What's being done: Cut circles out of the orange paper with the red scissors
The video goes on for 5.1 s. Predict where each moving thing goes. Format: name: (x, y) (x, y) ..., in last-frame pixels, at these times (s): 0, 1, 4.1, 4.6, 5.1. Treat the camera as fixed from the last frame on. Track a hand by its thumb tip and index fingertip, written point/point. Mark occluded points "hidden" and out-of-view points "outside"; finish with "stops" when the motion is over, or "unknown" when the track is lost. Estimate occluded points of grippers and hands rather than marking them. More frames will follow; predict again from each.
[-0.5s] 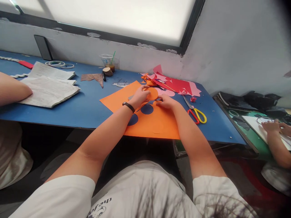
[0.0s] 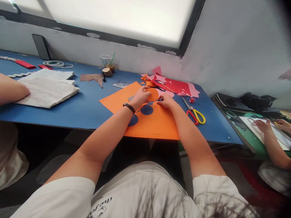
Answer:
left hand: (152, 94)/(150, 89) (151, 97)/(150, 89) (157, 99)/(158, 95) (154, 95)/(158, 88) (156, 98)/(158, 92)

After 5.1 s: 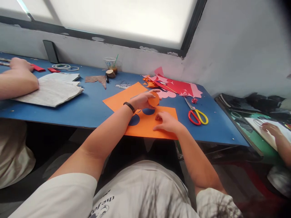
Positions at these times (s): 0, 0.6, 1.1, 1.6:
left hand: (157, 98)/(159, 92) (158, 96)/(157, 96) (159, 91)/(160, 94) (160, 94)/(162, 95)
right hand: (153, 129)/(156, 122) (153, 141)/(141, 134) (149, 97)/(153, 92) (150, 105)/(152, 87)

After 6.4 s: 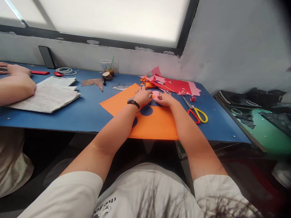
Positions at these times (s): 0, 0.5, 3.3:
left hand: (153, 98)/(152, 94) (153, 97)/(151, 94) (148, 99)/(146, 94)
right hand: (155, 101)/(156, 101) (151, 102)/(153, 98) (149, 102)/(154, 95)

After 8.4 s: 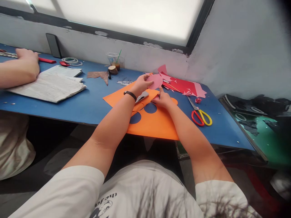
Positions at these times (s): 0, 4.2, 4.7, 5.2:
pink paper circles: (155, 81) (164, 91) stops
left hand: (154, 84)/(153, 79) (157, 83)/(155, 83) (157, 89)/(155, 89) (156, 93)/(156, 92)
right hand: (152, 100)/(158, 84) (161, 87)/(163, 89) (169, 96)/(171, 93) (159, 99)/(161, 99)

